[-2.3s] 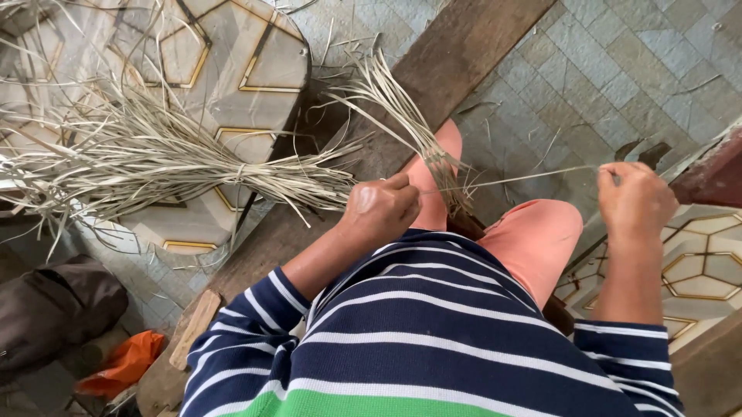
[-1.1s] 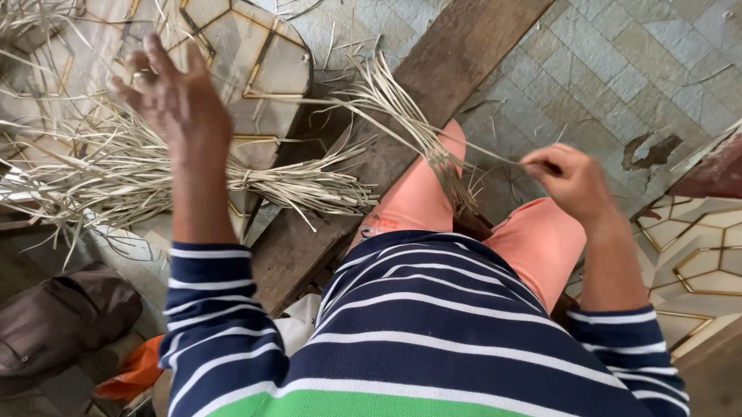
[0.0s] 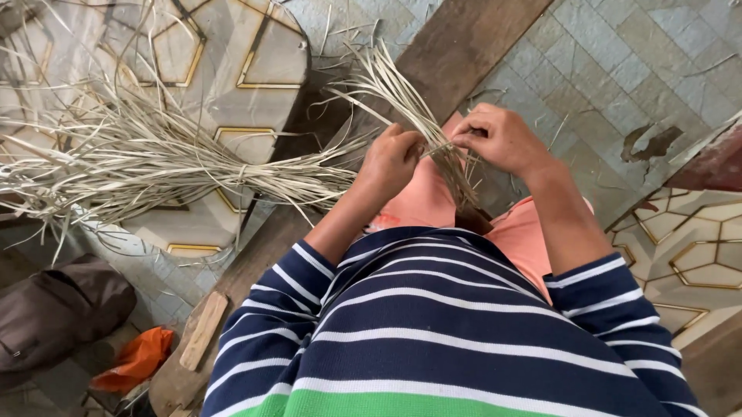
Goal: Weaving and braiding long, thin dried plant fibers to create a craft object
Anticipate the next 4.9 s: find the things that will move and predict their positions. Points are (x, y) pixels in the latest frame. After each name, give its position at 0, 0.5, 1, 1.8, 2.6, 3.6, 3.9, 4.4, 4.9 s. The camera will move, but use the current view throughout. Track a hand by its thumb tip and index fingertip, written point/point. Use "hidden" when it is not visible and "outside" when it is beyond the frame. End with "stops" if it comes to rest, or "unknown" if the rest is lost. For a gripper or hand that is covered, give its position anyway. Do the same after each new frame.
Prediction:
left hand: (421, 150)/(421, 146) (429, 159)/(419, 158) (419, 163)/(422, 158) (422, 156)/(425, 156) (424, 160)/(424, 158) (424, 159)/(425, 153) (423, 158)/(426, 155) (424, 154)/(427, 150) (434, 157)/(426, 154)
right hand: (454, 144)/(456, 139) (438, 155)/(443, 147) (447, 153)/(449, 146) (442, 154)/(442, 147) (436, 151)/(438, 148) (437, 151)/(433, 152) (438, 155)/(438, 149) (443, 151)/(439, 148) (440, 145)/(438, 141)

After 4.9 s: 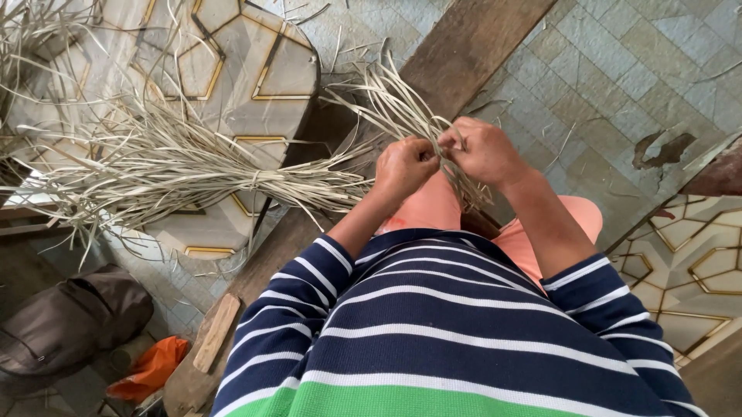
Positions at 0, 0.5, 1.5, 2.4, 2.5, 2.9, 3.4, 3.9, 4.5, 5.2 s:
partly woven fiber piece with loose ends: (442, 153) (442, 155) (442, 144) (441, 152) (440, 153) (441, 154) (443, 156) (444, 162) (427, 169) (433, 173)
left hand: (440, 164)/(432, 162) (440, 163)/(429, 163) (430, 157)/(427, 158) (431, 164)/(430, 165) (432, 165)/(428, 164) (436, 170)/(432, 164) (439, 168)/(431, 165) (439, 170)/(427, 173) (425, 179)/(411, 180) (427, 172)/(422, 170)

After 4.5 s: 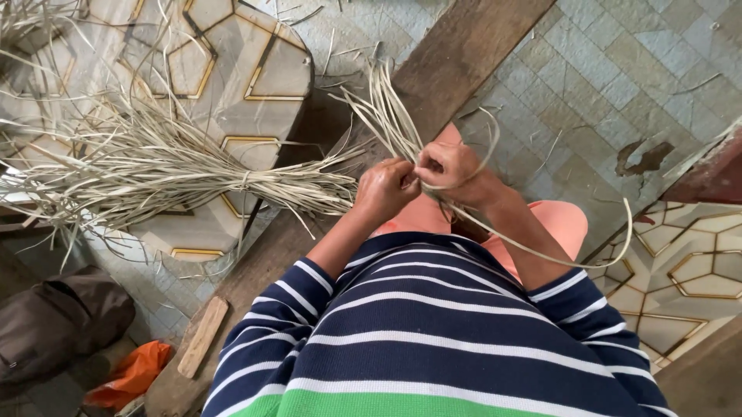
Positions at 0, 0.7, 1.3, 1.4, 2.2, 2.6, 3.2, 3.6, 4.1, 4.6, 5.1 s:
partly woven fiber piece with loose ends: (422, 171) (429, 175) (432, 172) (432, 172) (428, 173) (432, 175) (436, 179) stops
left hand: (420, 181)/(406, 182) (422, 175)/(417, 172) (423, 176)/(420, 173) (423, 176)/(419, 174) (420, 180)/(412, 184) (427, 180)/(422, 173) (430, 181)/(424, 177) (431, 179)/(426, 173) (433, 183)/(433, 175) stops
right hand: (417, 174)/(424, 171) (434, 166)/(438, 161) (430, 189)/(439, 181) (429, 185)/(440, 183) (431, 175)/(434, 170) (434, 167)/(437, 168) (439, 199)/(447, 191) (453, 171)/(460, 164) (446, 182)/(450, 183) (448, 186)/(455, 182) (447, 187)/(455, 177)

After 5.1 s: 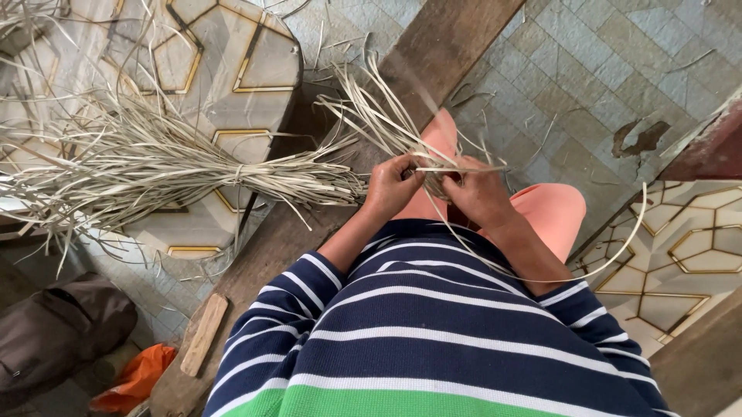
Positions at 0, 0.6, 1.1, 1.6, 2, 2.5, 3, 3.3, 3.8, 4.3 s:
left hand: (421, 176)/(423, 169) (422, 173)/(423, 169) (420, 170)/(416, 173) (419, 177)/(411, 178) (419, 175)/(411, 178) (422, 172)/(418, 177) (424, 173)/(417, 168) (424, 177)/(412, 176) (418, 162)/(416, 162) (419, 161)/(412, 162)
right hand: (440, 180)/(447, 170) (430, 163)/(439, 174) (433, 169)/(452, 167) (430, 186)/(449, 194) (423, 200)/(428, 197) (613, 108)/(643, 80) (441, 183)/(435, 180) (437, 190)/(429, 184) (499, 212)/(505, 219) (436, 184)/(438, 181)

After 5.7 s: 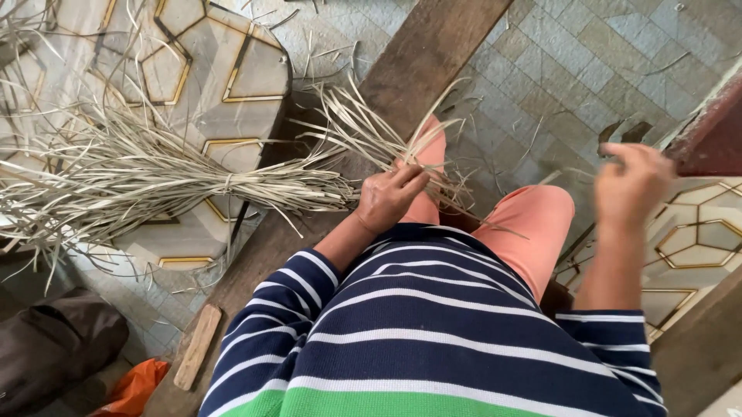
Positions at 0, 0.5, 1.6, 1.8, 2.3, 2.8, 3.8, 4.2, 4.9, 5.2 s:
partly woven fiber piece with loose ends: (427, 175) (426, 176) (426, 171) (425, 169) (426, 168) (428, 168) (420, 166) (419, 170) (418, 172) (413, 170)
left hand: (416, 179)/(425, 173) (415, 170)/(425, 172) (424, 173)/(413, 167) (425, 173)/(417, 162) (429, 167)/(421, 163) (422, 169)/(422, 161) (415, 171)/(409, 152) (412, 170)/(404, 152) (422, 186)/(409, 147) (417, 183)/(415, 169)
right hand: (610, 167)/(603, 149) (440, 184)/(435, 182) (428, 182)/(433, 171) (429, 175)/(436, 171) (430, 162)/(442, 161) (629, 151)/(620, 151) (431, 168)/(430, 158) (418, 192)/(421, 192) (398, 132)/(403, 127) (412, 141)/(417, 139)

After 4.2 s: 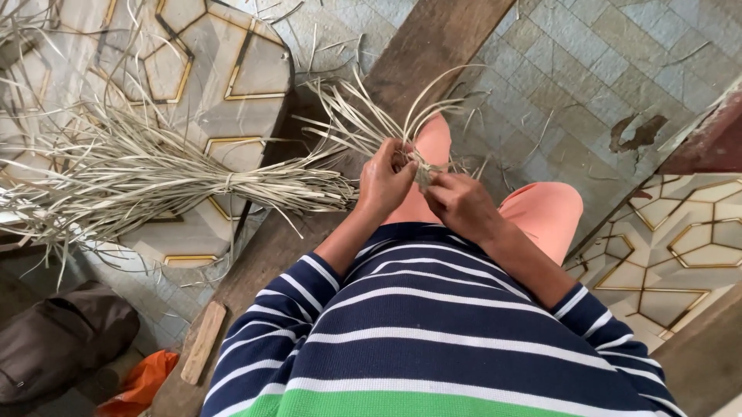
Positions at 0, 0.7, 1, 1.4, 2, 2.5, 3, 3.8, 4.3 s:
partly woven fiber piece with loose ends: (422, 169) (421, 171) (416, 169) (417, 170) (418, 169) (419, 165) (403, 163) stops
left hand: (416, 169)/(407, 151) (425, 186)/(413, 146) (420, 183)/(418, 168) (393, 128)/(398, 139) (350, 98)/(335, 112) (414, 161)/(402, 160) (278, 152)/(273, 134) (252, 175)/(248, 168) (331, 175)/(329, 156)
right hand: (421, 192)/(424, 192) (401, 131)/(406, 125) (415, 140)/(420, 138) (413, 207)/(426, 204) (413, 204)/(417, 200) (410, 199)/(414, 197) (394, 191)/(398, 187) (349, 206)/(356, 204) (480, 152)/(482, 159)

